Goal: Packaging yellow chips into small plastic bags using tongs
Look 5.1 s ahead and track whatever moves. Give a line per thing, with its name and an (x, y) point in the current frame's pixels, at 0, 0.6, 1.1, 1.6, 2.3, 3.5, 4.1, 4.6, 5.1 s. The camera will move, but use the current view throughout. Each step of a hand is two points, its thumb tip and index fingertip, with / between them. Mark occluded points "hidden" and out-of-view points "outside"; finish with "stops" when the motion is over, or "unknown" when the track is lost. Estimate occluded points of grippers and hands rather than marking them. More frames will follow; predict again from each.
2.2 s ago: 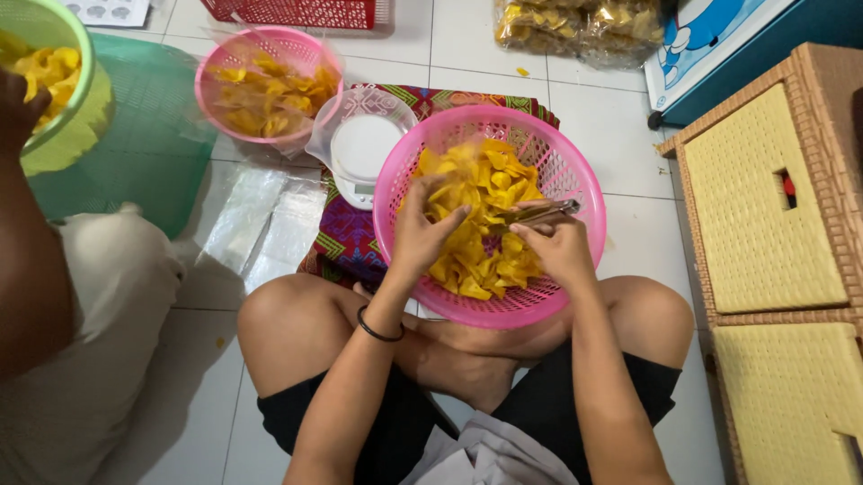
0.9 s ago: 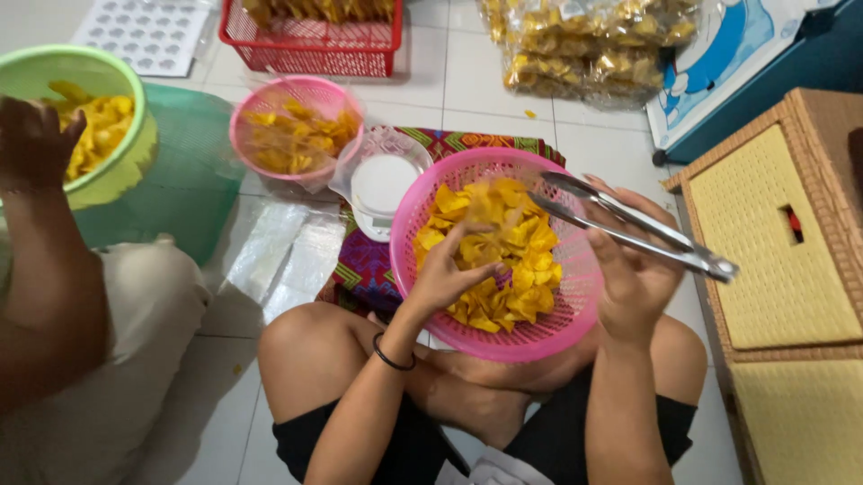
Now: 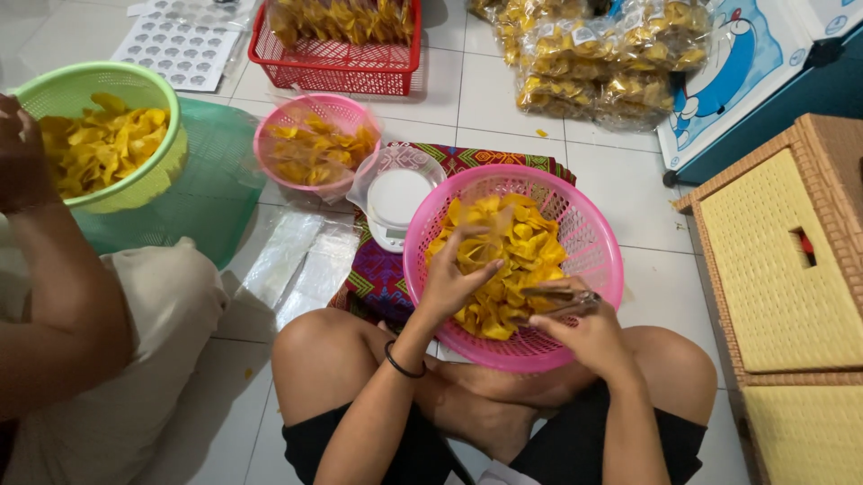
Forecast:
metal tongs: (564, 303) (544, 306) (537, 308) (537, 309) (538, 307) (543, 305) (553, 302) (593, 293) (575, 297)
left hand: (503, 262)/(488, 227) (505, 264)/(489, 228) (506, 263)/(491, 229) (505, 265)/(493, 231) (507, 269)/(495, 235) (508, 269)/(496, 235) (505, 258)/(491, 225) (491, 248)/(475, 225) (491, 251)/(475, 228)
right hand: (524, 320)/(537, 283) (523, 327)/(534, 288) (522, 327)/(526, 294) (521, 321)/(528, 297) (521, 321)/(527, 295) (517, 318)/(537, 283) (531, 308)/(538, 292) (558, 291)/(570, 282) (543, 307)/(551, 279)

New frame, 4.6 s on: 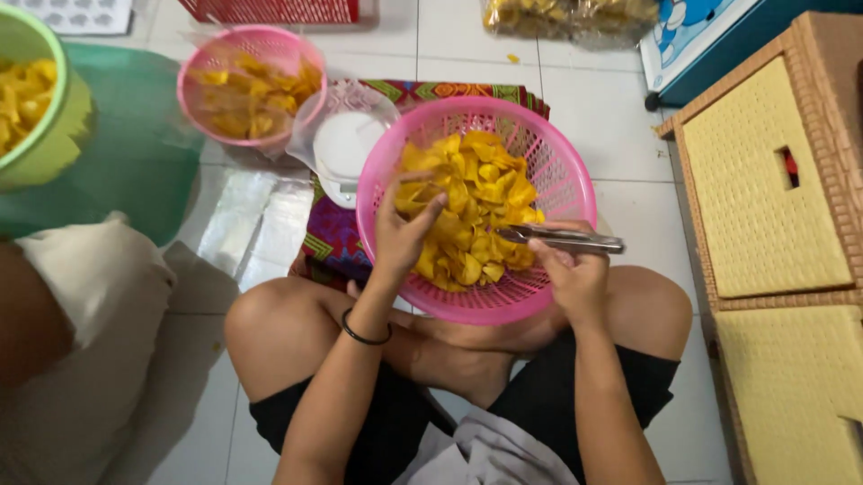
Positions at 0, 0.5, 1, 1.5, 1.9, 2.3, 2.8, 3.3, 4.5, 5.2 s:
metal tongs: (561, 238) (543, 244) (613, 222) (567, 192) (631, 199) (588, 206) (698, 239) (684, 265) (513, 215) (511, 217)
small clear plastic bag with chips: (425, 185) (428, 182) (437, 188) (464, 197) (428, 184) (320, 109) (338, 137) (328, 139) stops
left hand: (449, 198)/(430, 173) (449, 201)/(430, 176) (462, 215)/(448, 187) (478, 237)/(473, 206) (454, 203)/(430, 160) (326, 74)/(269, 70) (316, 123)/(289, 125) (247, 132)/(242, 138) (266, 128)/(253, 137) (275, 130)/(282, 133)
right hand: (525, 240)/(537, 228) (510, 257)/(517, 227) (582, 217)/(603, 203) (515, 209)/(534, 162) (593, 204)/(632, 173) (557, 220)/(579, 192) (669, 244)/(691, 220) (663, 246)/(696, 244) (488, 236)/(496, 174) (486, 235)/(499, 177)

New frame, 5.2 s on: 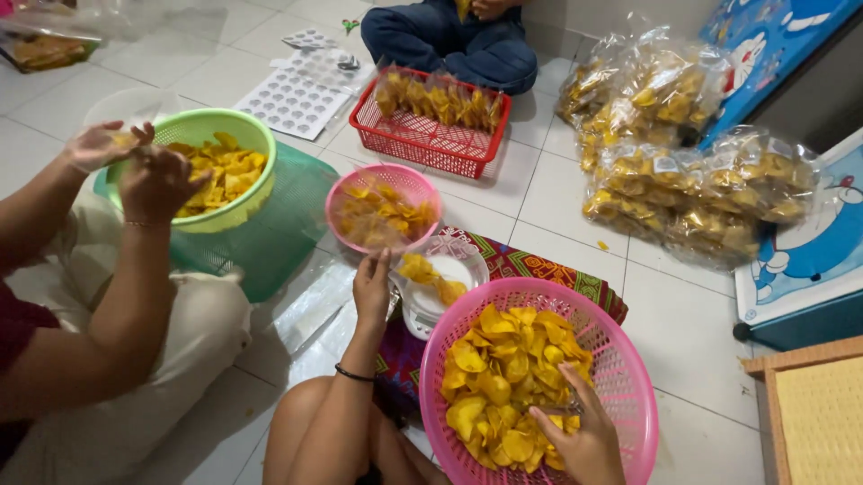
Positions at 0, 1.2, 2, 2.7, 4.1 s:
small clear plastic bag with chips: (422, 271) (425, 271) (420, 270) (424, 267) (491, 348)
left hand: (386, 253)/(390, 255) (389, 250)/(390, 247) (393, 243)/(388, 243) (404, 241)/(404, 234) (474, 298)/(487, 296)

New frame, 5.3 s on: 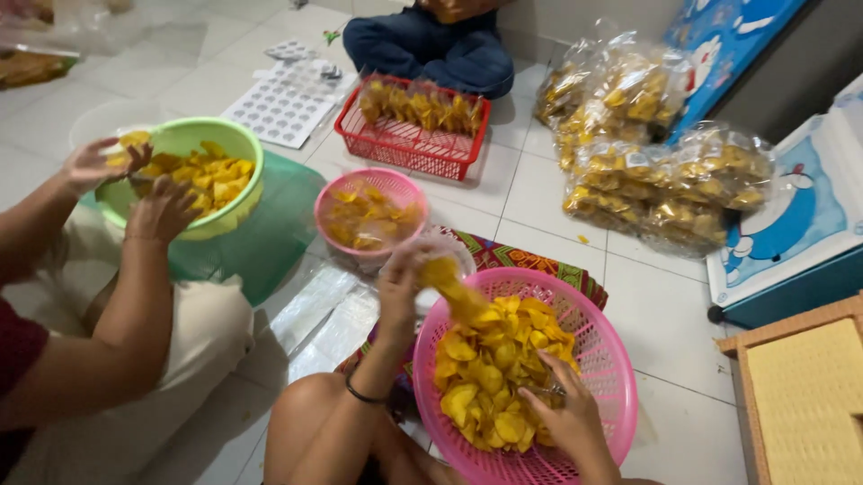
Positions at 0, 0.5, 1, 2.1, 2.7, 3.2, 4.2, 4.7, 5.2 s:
metal tongs: (546, 391) (549, 395) (549, 393) (547, 387) (552, 390) (548, 394) (565, 395) (534, 452) (571, 466)
small clear plastic bag with chips: (448, 283) (418, 265) (419, 269) (397, 186) (375, 206) (385, 143) hidden hidden hidden
left hand: (424, 258)/(428, 246) (388, 245)/(382, 248) (378, 251)/(370, 253) (402, 146)/(393, 161) (369, 166)/(359, 157) (372, 124)/(373, 130) (402, 303)/(399, 299) (497, 418)/(488, 384) outside/(543, 420)
right hand: (520, 395)/(538, 350) (521, 397)/(539, 351) (521, 395)/(538, 351) (520, 392)/(537, 352) (523, 396)/(539, 353) (520, 396)/(537, 351) (532, 395)/(549, 347) outside/(538, 434) outside/(562, 438)

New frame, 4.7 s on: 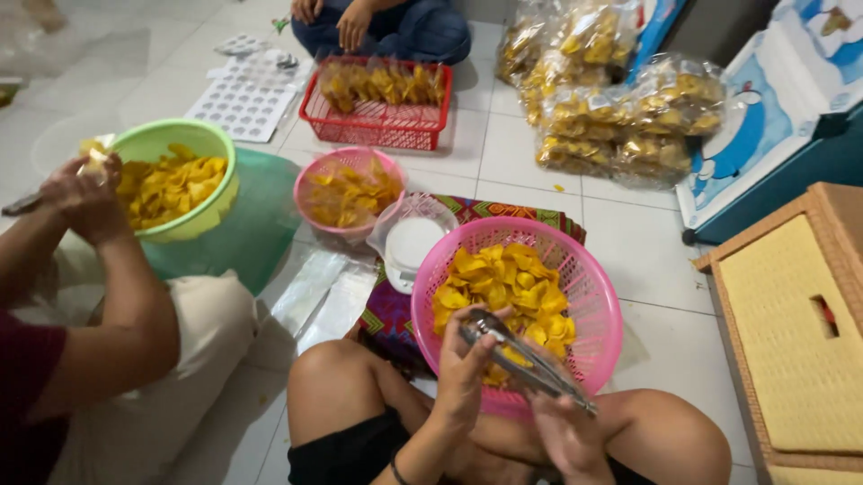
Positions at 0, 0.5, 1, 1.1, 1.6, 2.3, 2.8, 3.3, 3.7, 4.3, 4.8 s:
metal tongs: (529, 360) (565, 372) (670, 289) (634, 317) (623, 373) (667, 304) (722, 362) (814, 373) (705, 347) (650, 307) (661, 320)
empty clear plastic bag: (641, 354) (641, 354) (641, 354) (641, 354) (637, 320) (684, 331) (734, 338) (770, 330) (684, 375) (650, 398) (600, 307)
left hand: (492, 337)/(481, 312) (549, 402)/(533, 331) (523, 379)/(521, 363) (523, 377)/(520, 360) (513, 384)/(499, 374) (519, 370)/(519, 355) (693, 397)/(689, 344) (680, 346)/(661, 345) (669, 339)/(657, 341) (638, 354)/(646, 354) (595, 346)/(590, 325)
right hand: (558, 400)/(531, 346) (546, 398)/(554, 351) (656, 269)/(656, 284) (627, 310)/(626, 314) (616, 333)/(608, 349) (649, 311)/(654, 324) (694, 365)/(710, 381) (764, 353)/(794, 324) (670, 349)/(672, 312) (630, 311)/(628, 326) (644, 307)/(646, 312)

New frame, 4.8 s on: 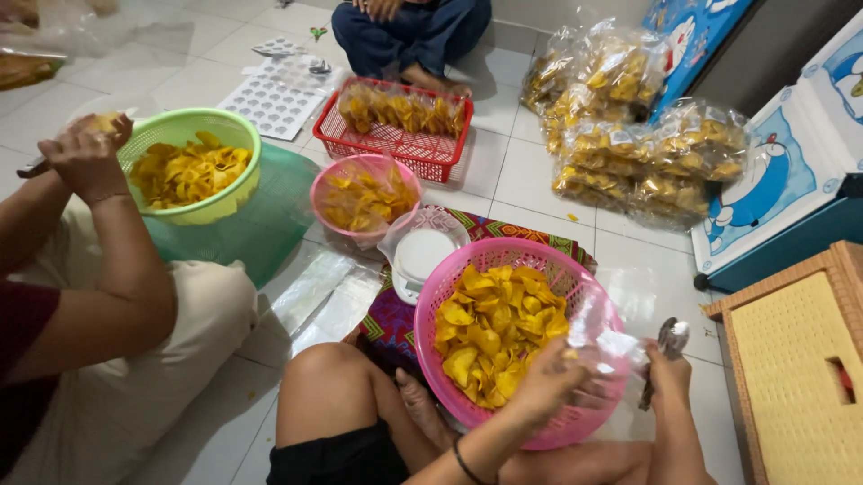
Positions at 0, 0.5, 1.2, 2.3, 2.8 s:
metal tongs: (663, 357) (676, 357) (640, 343) (599, 356) (631, 359)
empty clear plastic bag: (610, 321) (513, 264) (494, 292) (536, 309) (542, 310)
left hand: (594, 372)/(591, 350) (502, 302)/(505, 301) (492, 305)/(486, 307) (536, 343)/(535, 339) (532, 350)/(519, 350)
right hand: (647, 341)/(648, 346) (653, 335)/(651, 346) (623, 343)/(624, 368) (566, 350)/(561, 340) (598, 334)/(597, 333)

